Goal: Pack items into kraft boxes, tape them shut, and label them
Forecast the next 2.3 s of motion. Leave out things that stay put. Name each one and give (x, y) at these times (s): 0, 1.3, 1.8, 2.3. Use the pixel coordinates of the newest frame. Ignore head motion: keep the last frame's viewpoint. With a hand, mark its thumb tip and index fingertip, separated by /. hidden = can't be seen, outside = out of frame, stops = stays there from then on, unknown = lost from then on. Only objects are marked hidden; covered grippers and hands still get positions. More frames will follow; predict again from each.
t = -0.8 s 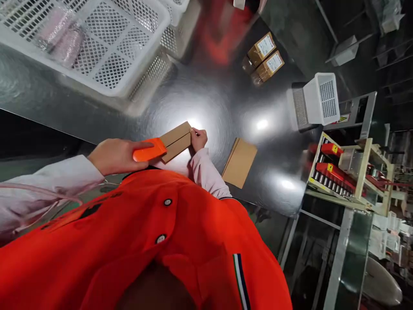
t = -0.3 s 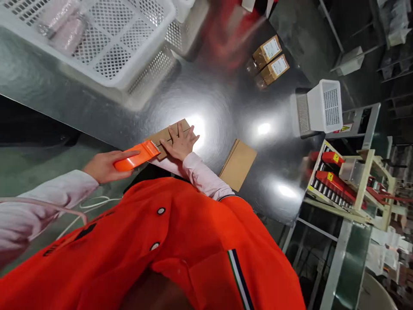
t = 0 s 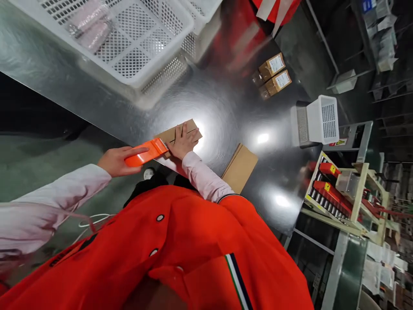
orange tape dispenser: (143, 154) (166, 156) (116, 173) (169, 147)
kraft box: (177, 136) (180, 153) (158, 156) (192, 148)
left hand: (142, 163)/(146, 149) (169, 162)/(168, 150) (120, 178)/(127, 164) (162, 151)/(175, 139)
right hand: (163, 141)/(177, 125) (177, 158)/(170, 138) (180, 161)/(170, 138) (187, 160)/(195, 143)

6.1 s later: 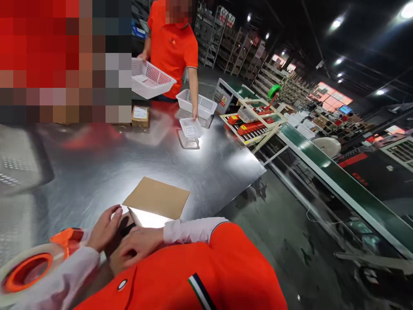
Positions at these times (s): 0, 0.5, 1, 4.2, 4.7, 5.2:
orange tape dispenser: (40, 263) (40, 263) (40, 263) (40, 263) (30, 271) outside
kraft box: (123, 229) (120, 235) (145, 223) (133, 242) (126, 254) (125, 254)
left hand: (125, 210)/(125, 208) (126, 223)/(137, 219) (120, 264)/(141, 258) (143, 252)/(125, 242) (70, 253)/(45, 257) outside/(85, 301)

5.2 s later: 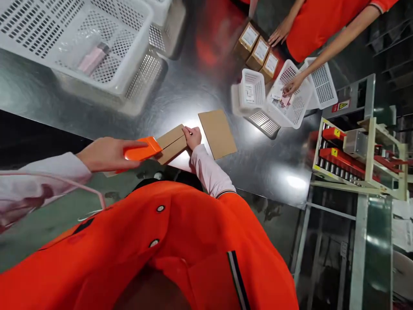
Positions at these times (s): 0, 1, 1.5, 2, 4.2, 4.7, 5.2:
orange tape dispenser: (139, 152) (144, 163) (140, 174) (173, 146) hidden hidden (171, 146)
kraft box: (171, 144) (171, 144) (159, 154) (181, 145) (156, 155) (170, 152) (185, 149)
left hand: (142, 160)/(143, 145) (145, 171)/(146, 156) (138, 183)/(138, 170) (174, 156)/(173, 145) unknown
right hand: (183, 127)/(183, 126) (161, 148)/(170, 132) (154, 158)/(162, 140) (196, 141)/(196, 132) (179, 152)/(166, 135) unknown

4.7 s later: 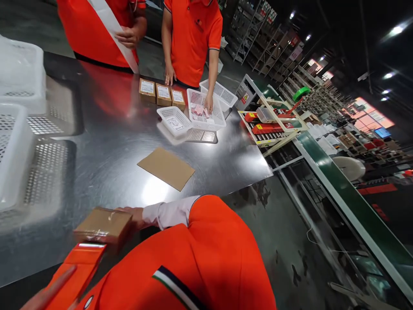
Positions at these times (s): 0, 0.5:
kraft box: (127, 220) (142, 205)

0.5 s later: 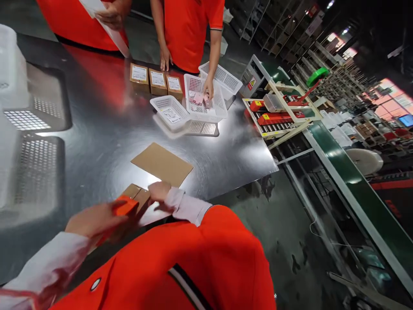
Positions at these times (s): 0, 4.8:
orange tape dispenser: (116, 212) (95, 212)
kraft box: (134, 203) (100, 59)
left hand: (127, 212)/(126, 200) (114, 225)/(113, 208)
right hand: (147, 206)/(145, 193) (169, 176)/(173, 166)

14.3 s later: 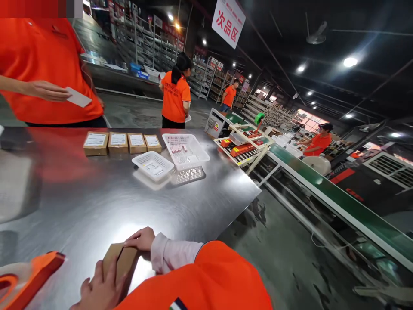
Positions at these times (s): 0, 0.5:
right hand: (115, 245)/(122, 243) (123, 251)/(122, 247)

